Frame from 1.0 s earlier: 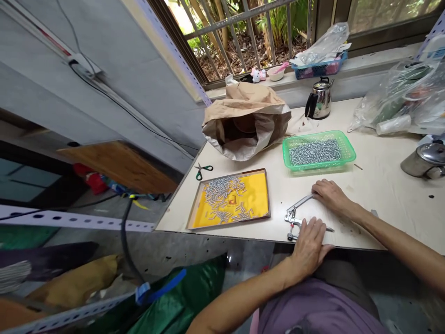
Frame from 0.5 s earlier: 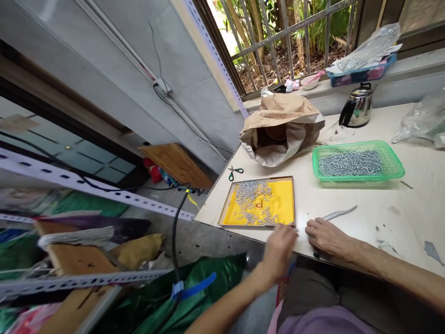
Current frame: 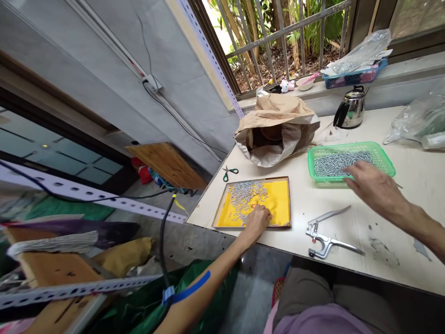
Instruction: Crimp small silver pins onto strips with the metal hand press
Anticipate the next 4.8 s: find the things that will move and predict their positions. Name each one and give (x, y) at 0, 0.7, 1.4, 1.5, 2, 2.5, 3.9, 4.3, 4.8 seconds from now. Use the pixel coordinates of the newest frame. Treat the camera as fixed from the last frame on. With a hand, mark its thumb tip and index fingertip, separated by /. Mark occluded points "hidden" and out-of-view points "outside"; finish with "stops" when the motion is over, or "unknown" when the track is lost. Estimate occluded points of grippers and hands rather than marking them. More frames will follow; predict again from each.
metal hand press: (324, 238) (325, 239) (327, 241) (327, 241) (327, 240) (342, 239) (323, 229) (324, 237) (325, 235)
left hand: (267, 214)/(269, 218) (311, 242)/(310, 247) (315, 247)/(309, 253) (315, 247)/(308, 253) (311, 245)/(307, 252) (339, 247)/(344, 225) (301, 244)/(305, 242) (272, 213)/(270, 216) (307, 232)/(308, 236)
right hand: (345, 178)/(341, 177) (347, 249)/(339, 251) (340, 250)/(335, 230) (342, 250)/(334, 217) (343, 245)/(340, 229) (351, 249)/(344, 226) (313, 241)/(313, 246) (327, 187)/(319, 185) (345, 247)/(337, 246)

